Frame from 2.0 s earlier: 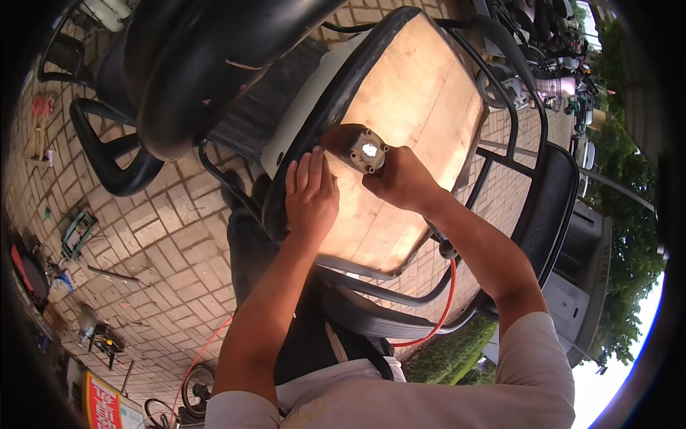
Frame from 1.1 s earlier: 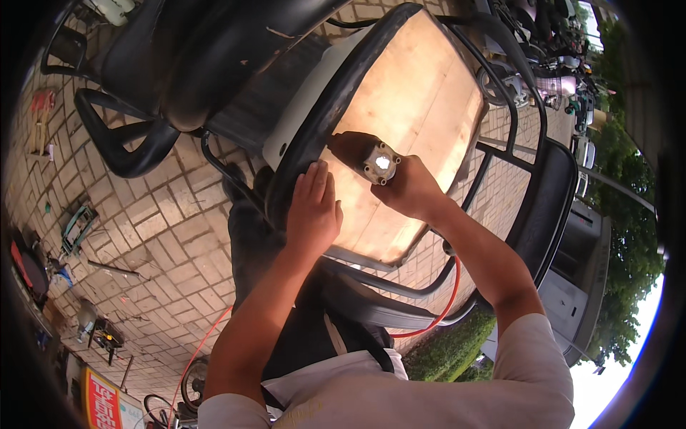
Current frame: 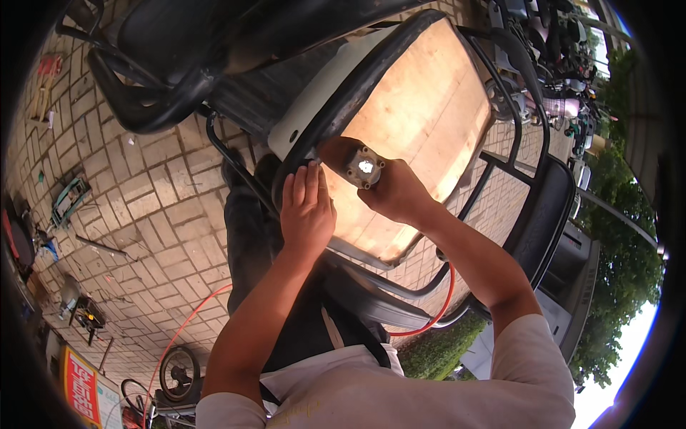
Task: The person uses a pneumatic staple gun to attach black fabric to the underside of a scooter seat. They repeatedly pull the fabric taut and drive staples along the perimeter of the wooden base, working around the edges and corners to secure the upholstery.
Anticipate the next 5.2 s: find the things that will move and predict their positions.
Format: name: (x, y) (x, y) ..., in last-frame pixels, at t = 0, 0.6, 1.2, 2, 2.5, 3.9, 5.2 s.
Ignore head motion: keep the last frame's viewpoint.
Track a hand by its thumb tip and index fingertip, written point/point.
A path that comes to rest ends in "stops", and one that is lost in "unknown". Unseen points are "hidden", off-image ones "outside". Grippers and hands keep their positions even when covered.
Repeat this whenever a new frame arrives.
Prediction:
red pneumatic staple gun: (358, 167) (350, 197) (343, 202) (453, 204) (478, 342) (443, 341) (456, 355)
wood-backed seat with black cover: (403, 137) (403, 137) (403, 137) (403, 137) (403, 137) (400, 130) (442, 132)
left hand: (325, 196)/(318, 168) (314, 226)/(298, 192) (310, 222)/(302, 194) (291, 222)/(294, 203) (317, 105)/(294, 88) (362, 92)/(350, 83) (419, 70)/(400, 72)
right hand: (364, 188)/(363, 171) (351, 216)/(349, 196) (345, 217)/(345, 200) (444, 223)/(444, 229) (469, 346)/(472, 338) (436, 346)/(439, 337) (448, 359)/(446, 353)

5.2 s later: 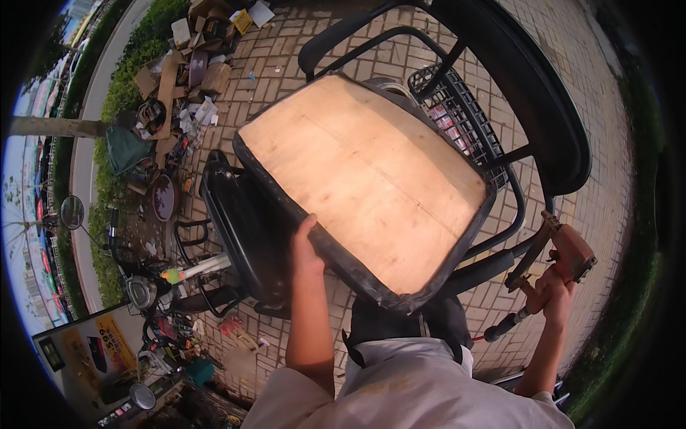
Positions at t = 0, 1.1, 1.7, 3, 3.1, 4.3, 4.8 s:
red pneumatic staple gun: (560, 261) (586, 244) (591, 244) (583, 276) (579, 280) (545, 288) (552, 248)
wood-backed seat with black cover: (362, 184) (392, 211) (346, 139) (318, 154) (333, 139) (381, 171) (404, 171)
left hand: (309, 215)/(312, 218) (325, 261)/(325, 263) (355, 185)/(337, 189) (221, 235)/(219, 222) (230, 204)/(230, 192) (331, 213)/(321, 207) (447, 170)/(459, 160)
right hand: (549, 273)/(548, 267) (579, 257)/(579, 239) (582, 261)/(584, 242) (575, 283)/(578, 270) (569, 291)/(572, 278) (532, 296)/(538, 282) (547, 244)/(541, 247)

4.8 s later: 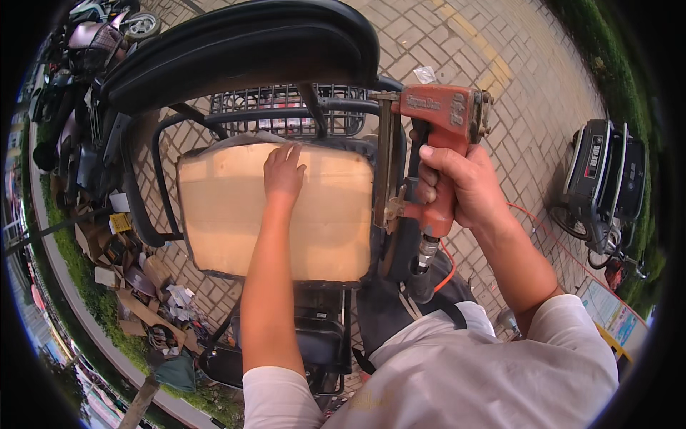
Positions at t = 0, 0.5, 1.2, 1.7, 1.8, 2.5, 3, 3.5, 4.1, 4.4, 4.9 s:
red pneumatic staple gun: (437, 145) (415, 174) (390, 182) (348, 187) (347, 187) (355, 188) (358, 188) (354, 161) (341, 163) stops
left hand: (301, 168)/(297, 148) (310, 152)/(313, 145) (321, 152)/(325, 146) (320, 142)/(322, 135) (322, 142)/(325, 136) (329, 149)/(333, 136) (329, 153)/(334, 141) (331, 161)/(333, 148) (330, 168)/(332, 155) stops
right hand: (424, 153)/(424, 160) (404, 186)/(399, 176) (372, 196)/(374, 197) (333, 194)/(338, 202) (333, 193)/(337, 201) (339, 194)/(342, 205) (342, 191)/(343, 203) (338, 166)/(340, 174) (328, 169)/(326, 174) stops

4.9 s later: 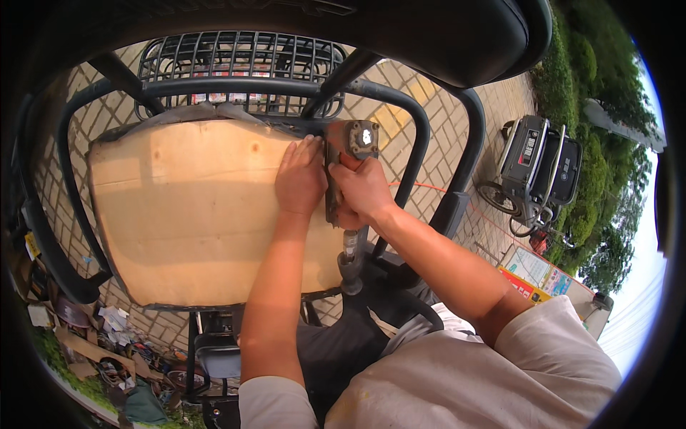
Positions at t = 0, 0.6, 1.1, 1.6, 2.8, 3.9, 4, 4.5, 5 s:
red pneumatic staple gun: (349, 157) (352, 158) (349, 157) (333, 150) (325, 145) (326, 162) (319, 162) (276, 139) (274, 140)
left hand: (320, 159)/(322, 144) (282, 138)/(287, 118) (269, 135)/(275, 123) (272, 136)/(278, 123) (280, 140)/(282, 127) (239, 137)/(247, 125) (240, 139)/(247, 126) (244, 158)/(246, 136) (249, 158)/(250, 134)
right hand: (334, 163)/(330, 170) (337, 164)/(333, 171) (336, 167)/(330, 167) (318, 162)/(310, 154) (308, 157)/(307, 156) (309, 173)/(308, 178) (300, 172)/(299, 177) (255, 150)/(256, 148) (254, 149)/(255, 153)

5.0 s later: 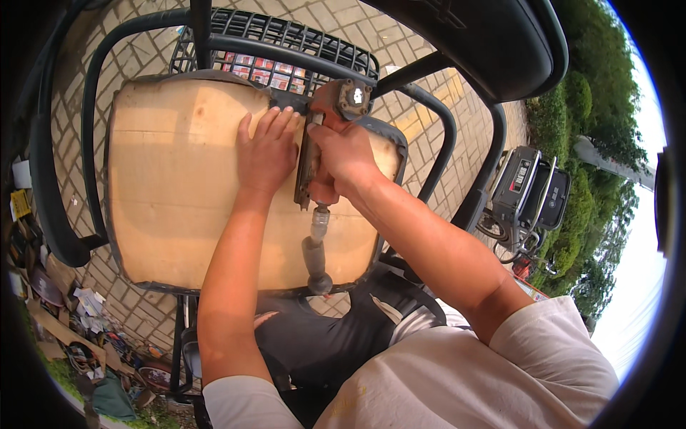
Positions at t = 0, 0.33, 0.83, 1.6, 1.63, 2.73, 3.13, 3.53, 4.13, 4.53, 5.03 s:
red pneumatic staple gun: (331, 121) (332, 119) (326, 140) (324, 135) (323, 135) (298, 106) (292, 106) (291, 103) (322, 153) (338, 156) (318, 124)
right hand: (310, 125)/(307, 131) (311, 123)/(310, 118) (307, 145)/(304, 153) (304, 143)/(303, 151) (303, 144)/(303, 152) (280, 115)/(279, 120) (275, 116)/(276, 121) (272, 114)/(276, 117) (302, 157)/(301, 163) (319, 165)/(318, 175) (303, 137)/(296, 141)

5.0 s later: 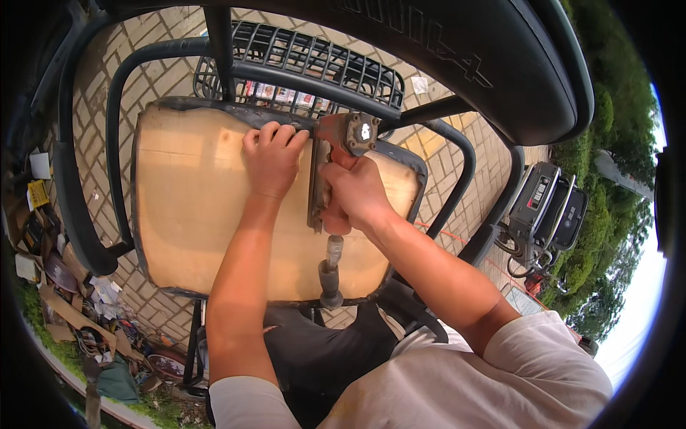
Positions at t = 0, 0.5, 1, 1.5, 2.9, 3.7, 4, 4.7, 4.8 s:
red pneumatic staple gun: (340, 157) (331, 159) (325, 164) (282, 150) (253, 138) (302, 145) (286, 139) (314, 148) (308, 142)
left hand: (294, 143)/(303, 132) (297, 143)/(302, 132) (234, 126)/(244, 106) (239, 128)/(246, 115) (244, 140)/(245, 127) (252, 142)/(254, 124) (252, 143)/(255, 125) (267, 133)/(275, 120) (267, 134)/(275, 123)
right hand: (325, 169)/(319, 172) (311, 168)/(306, 164) (305, 172)/(306, 181) (264, 160)/(264, 173) (238, 151)/(237, 161) (279, 154)/(281, 156) (268, 148)/(270, 159) (295, 155)/(297, 160) (288, 152)/(290, 160)

